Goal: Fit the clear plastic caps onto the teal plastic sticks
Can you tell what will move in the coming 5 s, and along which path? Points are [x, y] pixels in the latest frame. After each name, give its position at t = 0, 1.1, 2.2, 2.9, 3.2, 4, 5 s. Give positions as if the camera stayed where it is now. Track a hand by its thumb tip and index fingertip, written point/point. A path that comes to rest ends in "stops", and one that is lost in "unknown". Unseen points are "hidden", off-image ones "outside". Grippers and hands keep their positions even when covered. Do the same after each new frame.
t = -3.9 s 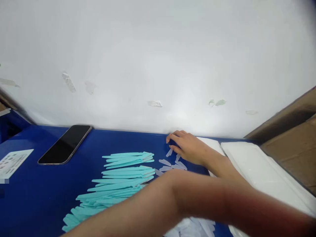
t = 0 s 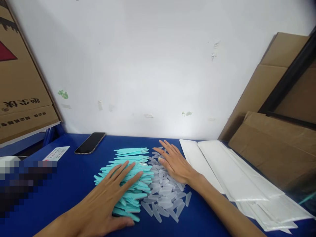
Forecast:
pile of teal plastic sticks: [126, 179] [129, 167] [128, 168] [126, 171] stops
pile of clear plastic caps: [164, 189] [164, 186] [158, 192] stops
teal plastic stick: hidden hidden hidden hidden hidden [111, 168] [117, 165]
left hand: [136, 222]/[141, 174] [131, 189]/[139, 162] [131, 191]/[139, 163] [128, 200]/[135, 177] [128, 195]/[124, 188] [111, 170]/[125, 159] [120, 166]/[126, 161]
right hand: [159, 160]/[154, 149] [159, 164]/[153, 157] [156, 166]/[154, 172] [155, 170]/[153, 174] [150, 179]/[152, 179] [143, 207]/[146, 201] [142, 187]/[145, 191]

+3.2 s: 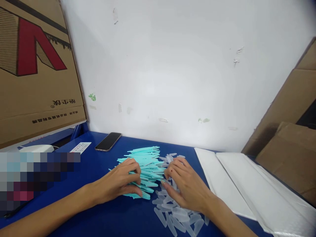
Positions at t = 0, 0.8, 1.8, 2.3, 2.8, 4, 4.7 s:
teal plastic stick: hidden [128, 164] [133, 163] [138, 170] [137, 169] [139, 173] [139, 176]
clear plastic cap: hidden hidden hidden [163, 184] [160, 190] [163, 174] [160, 180]
left hand: [142, 196]/[137, 188] [127, 166]/[142, 157] [135, 164]/[141, 160] [139, 175]/[148, 168] [140, 173]/[147, 168] [140, 176]/[151, 168] [141, 181]/[151, 171]
right hand: [165, 183]/[167, 183] [158, 212]/[160, 206] [157, 189]/[159, 195] [162, 185]/[163, 189] [159, 192]/[159, 194] [164, 172]/[163, 173] [158, 178]/[161, 179]

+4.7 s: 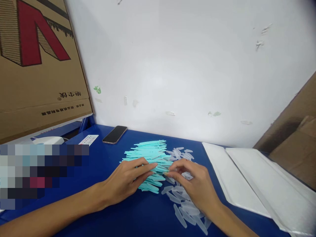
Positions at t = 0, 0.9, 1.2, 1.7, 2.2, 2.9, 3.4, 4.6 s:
pile of teal plastic sticks: [147, 163] [147, 163] [147, 163] [147, 163] [147, 163] [147, 163] [148, 164] [148, 153]
teal plastic stick: [147, 169] [149, 172] [148, 174] [149, 178] [149, 199] [141, 210] stops
clear plastic cap: [169, 173] [166, 173] [165, 175] [167, 185] [168, 209] [160, 220] stops
left hand: [149, 173]/[160, 164] [153, 179]/[161, 169] [152, 181]/[160, 172] [151, 183]/[162, 175] [151, 204]/[164, 201] [140, 189]/[152, 175] [145, 192]/[157, 159] [145, 171]/[153, 147]
right hand: [168, 171]/[170, 173] [165, 172]/[164, 172] [162, 175]/[162, 175] [178, 158]/[173, 170] [177, 161]/[175, 173] [174, 172]/[175, 179] [175, 172]/[175, 178] [170, 178]/[168, 175]

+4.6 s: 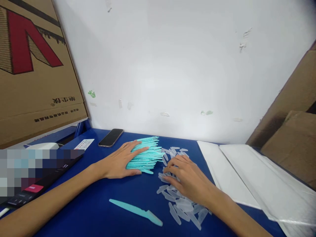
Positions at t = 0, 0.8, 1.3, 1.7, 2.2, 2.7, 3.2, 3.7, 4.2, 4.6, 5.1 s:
teal plastic stick: hidden [139, 169] [139, 164] [140, 165] [143, 166] [143, 167] [145, 175] [144, 179] [139, 180] [137, 190] [137, 190]
clear plastic cap: hidden [165, 171] [169, 164] [166, 165] [165, 168] [164, 168] [161, 176] [159, 179] [154, 188] [152, 200] [152, 200]
left hand: [140, 172]/[148, 148] [142, 173]/[140, 172] [142, 167]/[143, 165] [143, 168]/[145, 166] [143, 169]/[147, 166] [144, 168]/[147, 168] [145, 178]/[150, 176] [143, 180]/[151, 177] [142, 184]/[143, 184] [140, 176]/[144, 177] [140, 172]/[143, 169]
right hand: [165, 177]/[163, 175] [167, 175]/[164, 174] [172, 165]/[171, 167] [170, 166]/[165, 163] [171, 167]/[165, 166] [169, 168]/[163, 166] [164, 175]/[158, 175] [163, 179]/[155, 178] [172, 166]/[170, 164] [164, 180]/[164, 181] [166, 178]/[166, 178]

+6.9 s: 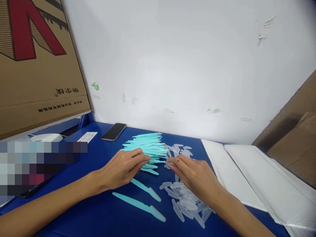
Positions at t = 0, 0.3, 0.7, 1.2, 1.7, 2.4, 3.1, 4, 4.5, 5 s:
teal plastic stick: [145, 161] [145, 161] [146, 167] [146, 172] [146, 179] [141, 183] stops
clear plastic cap: [170, 163] [169, 163] [164, 171] [161, 175] [162, 188] [155, 192] stops
teal plastic stick: hidden hidden hidden hidden hidden [140, 168] [140, 166] [145, 163] [144, 159] [146, 162]
clear plastic cap: hidden hidden hidden hidden hidden [164, 185] [165, 184] [165, 178] [168, 165] [169, 164]
left hand: [144, 162]/[151, 160] [143, 163]/[151, 161] [145, 170]/[155, 166] [144, 172]/[155, 170] [143, 181]/[148, 184] [142, 171]/[141, 173] [141, 169]/[139, 173] [144, 165]/[148, 165] [146, 163]/[151, 158] [145, 166]/[151, 162]
right hand: [172, 165]/[169, 163] [171, 166]/[169, 163] [168, 172]/[164, 168] [165, 176]/[161, 173] [171, 172]/[169, 171] [166, 184]/[168, 184] [167, 184]/[169, 184] [168, 177]/[168, 175] [170, 168]/[169, 168] [173, 165]/[170, 164]

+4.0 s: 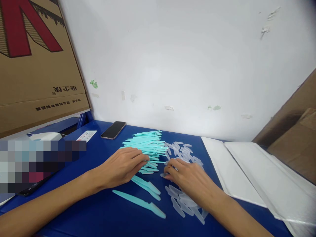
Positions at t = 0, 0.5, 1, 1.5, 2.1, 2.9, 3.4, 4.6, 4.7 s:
teal plastic stick: [144, 161] [144, 157] [145, 160] [147, 162] [149, 171] [145, 180] [138, 183] stops
clear plastic cap: [164, 175] [168, 163] [168, 161] [169, 162] [166, 172] [163, 187] [155, 183] stops
teal plastic stick: hidden hidden hidden hidden hidden hidden [140, 169] [143, 158] [145, 159]
left hand: [144, 163]/[147, 162] [145, 160]/[151, 156] [145, 164]/[151, 160] [145, 164]/[152, 162] [143, 172]/[155, 168] [144, 179]/[150, 183] [141, 171]/[141, 177] [141, 160]/[145, 161] [143, 160]/[146, 161]
right hand: [168, 175]/[168, 173] [170, 165]/[168, 165] [173, 162]/[169, 161] [169, 165]/[167, 160] [161, 173]/[159, 165] [175, 162]/[169, 159] [170, 180]/[173, 177] [177, 161]/[166, 156] [175, 161]/[165, 156]

